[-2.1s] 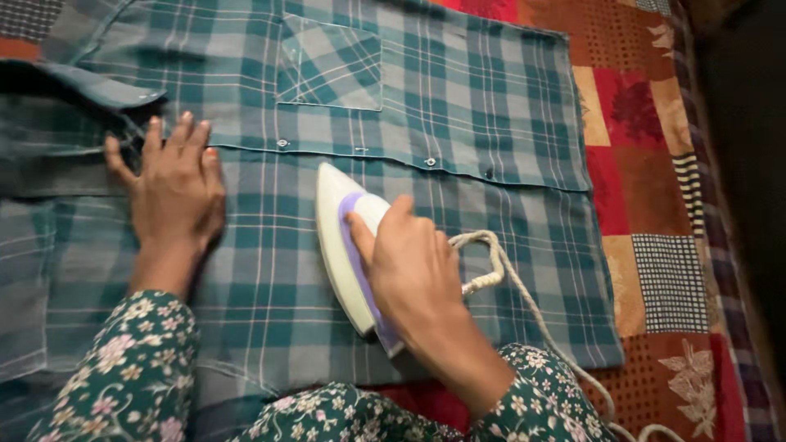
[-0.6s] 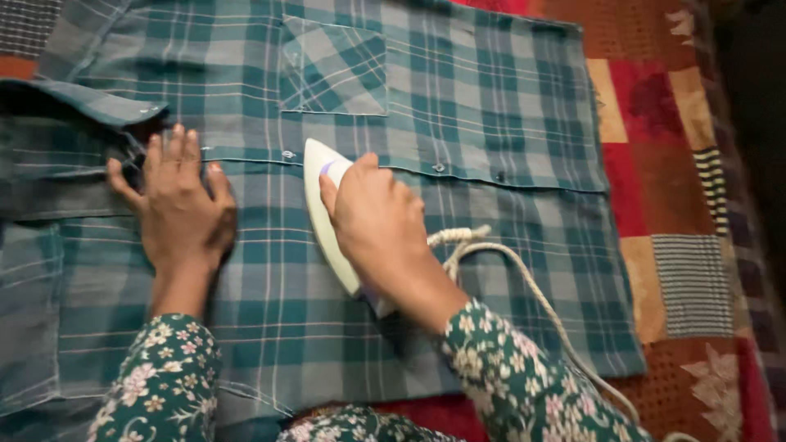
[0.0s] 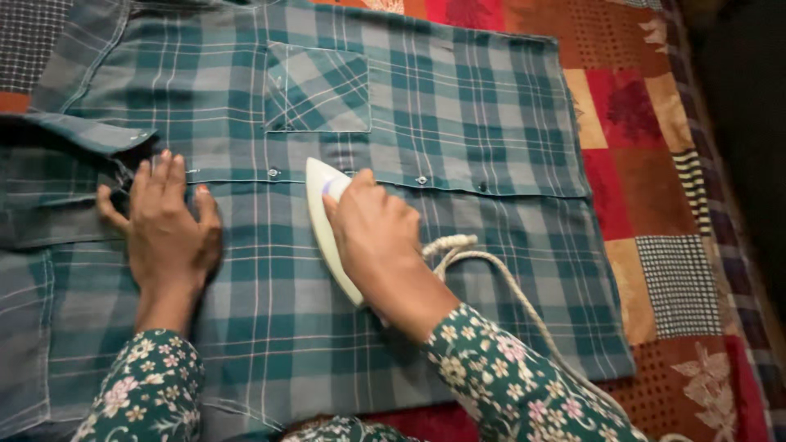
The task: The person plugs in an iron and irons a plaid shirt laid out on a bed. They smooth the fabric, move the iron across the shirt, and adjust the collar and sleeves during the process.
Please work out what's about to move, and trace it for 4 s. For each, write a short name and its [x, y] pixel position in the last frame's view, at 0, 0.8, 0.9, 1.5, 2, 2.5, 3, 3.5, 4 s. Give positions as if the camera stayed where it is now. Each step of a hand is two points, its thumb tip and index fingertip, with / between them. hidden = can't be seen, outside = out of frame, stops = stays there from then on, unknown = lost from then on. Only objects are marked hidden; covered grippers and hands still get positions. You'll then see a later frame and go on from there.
white and purple iron: [346, 233] [442, 220] [425, 217] [402, 231] [397, 217] [488, 272] [480, 224] [478, 234] [492, 246]
left hand: [199, 191]/[174, 157] [334, 217]/[319, 175] [338, 208]/[331, 166] [311, 217]/[292, 177] [310, 218]/[288, 177] [319, 222]/[302, 174] [356, 222]/[334, 182] stops
right hand: [323, 200]/[362, 199] [430, 182]/[467, 191] [412, 171]/[448, 177] [386, 194]/[421, 200] [383, 177]/[418, 181] [476, 246]/[511, 246] [473, 184]/[503, 192] [469, 196]/[499, 204] [485, 221]/[517, 223]

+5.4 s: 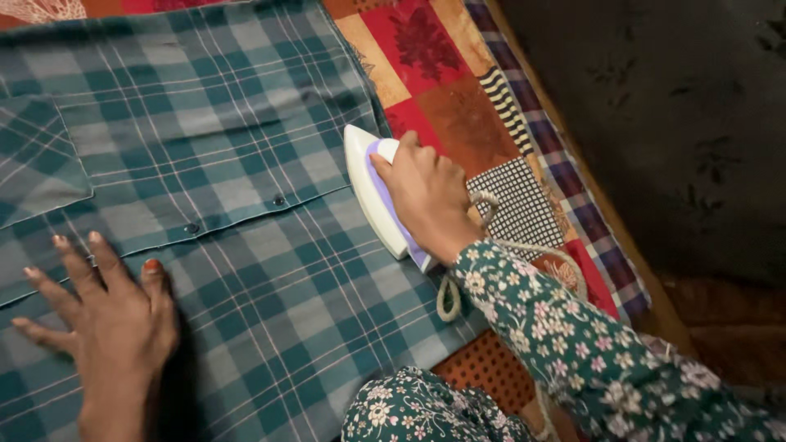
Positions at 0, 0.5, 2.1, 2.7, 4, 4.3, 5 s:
white and purple iron: [392, 194] [402, 167] [51, 386] outside outside outside [215, 417]
teal and grey plaid shirt: [43, 301] [43, 301] [43, 301] [55, 272] outside outside outside
right hand: [369, 154]/[409, 152] [385, 127]/[422, 124] outside/[64, 332] outside outside outside [169, 433]/[226, 356]

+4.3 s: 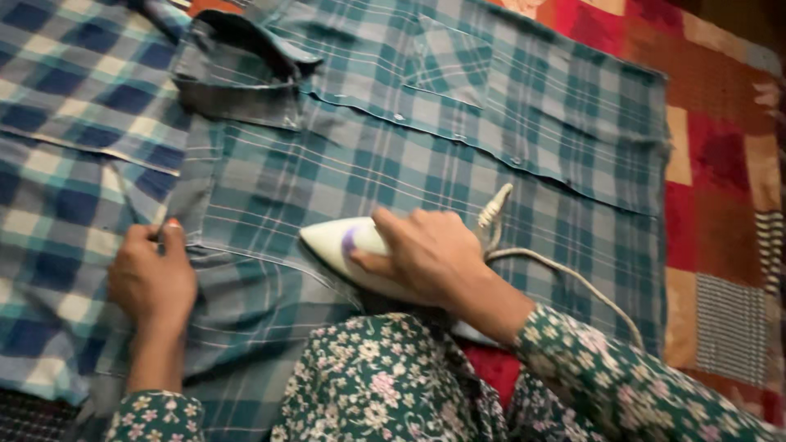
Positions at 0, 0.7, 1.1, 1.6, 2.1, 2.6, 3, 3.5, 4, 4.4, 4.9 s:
white and purple iron: [371, 255] [550, 294] [639, 315] [671, 292] [631, 284] [504, 114] [504, 59] [467, 50] [432, 27] [386, 16] [376, 43]
teal and grey plaid shirt: [424, 145] [436, 159] [436, 159] [436, 159] [436, 159] [436, 159] [436, 159] [428, 176] [434, 152] [437, 148] [441, 148]
left hand: [174, 222]/[158, 234] [284, 243]/[224, 211] [441, 257]/[416, 211] [452, 266]/[426, 203] [427, 198]/[407, 162] [362, 53]/[356, 25] [349, 18]/outside outside [283, 6]/outside [266, 13]/[245, 19] [257, 30]/[241, 28]
right hand: [352, 255]/[390, 231] [536, 282]/[570, 265] [636, 296]/[669, 291] [672, 261]/[704, 268] [622, 270]/[655, 268] [492, 106]/[522, 91] [489, 34]/[517, 24] [447, 30]/[477, 14] outside outside [357, 36]/[381, 6]

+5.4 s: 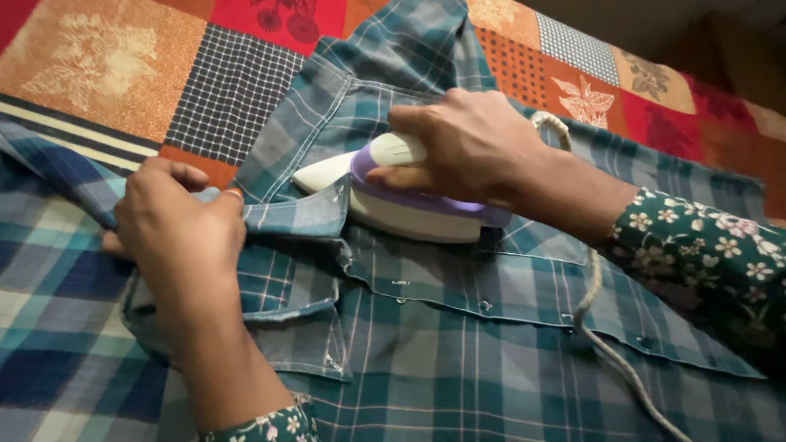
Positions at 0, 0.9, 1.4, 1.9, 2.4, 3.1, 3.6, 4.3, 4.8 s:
white and purple iron: [399, 188] [343, 159] [366, 134] [409, 144] [449, 158] [783, 83] [565, 226] [590, 237] [633, 205]
teal and grey plaid shirt: [526, 336] [520, 341] [523, 350] [521, 342] [521, 342] [521, 342] [521, 342] [491, 351] [488, 353]
left hand: [239, 199]/[205, 189] [220, 202]/[197, 190] [215, 202]/[196, 190] [249, 183]/[254, 160] [292, 172]/[261, 131] [289, 167]/[260, 142] [408, 81]/[352, 23] [387, 51]/[366, 44] [480, 172]/[455, 133]
right hand: [364, 183]/[398, 143] [298, 127]/[350, 95] [324, 84]/[372, 66] [372, 98]/[423, 86] [444, 141]/[495, 117] outside [545, 230]/[574, 200] [574, 236]/[598, 212] [617, 178]/[634, 159]

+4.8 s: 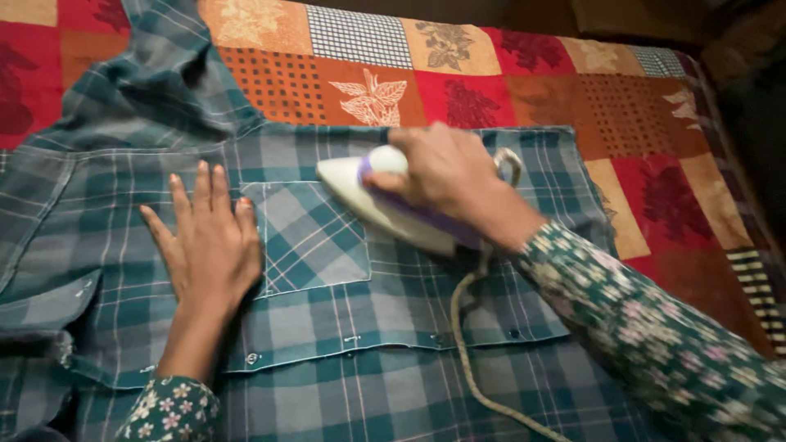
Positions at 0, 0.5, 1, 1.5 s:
white and purple iron: [395, 199] [440, 175] [516, 235] [556, 235]
left hand: [244, 204]/[214, 168] [238, 207]/[209, 170] [233, 208]/[204, 172] [378, 227]/[353, 187]
right hand: [363, 181]/[391, 151] [413, 157]/[448, 135] [502, 234]/[534, 206] [544, 230]/[566, 203]

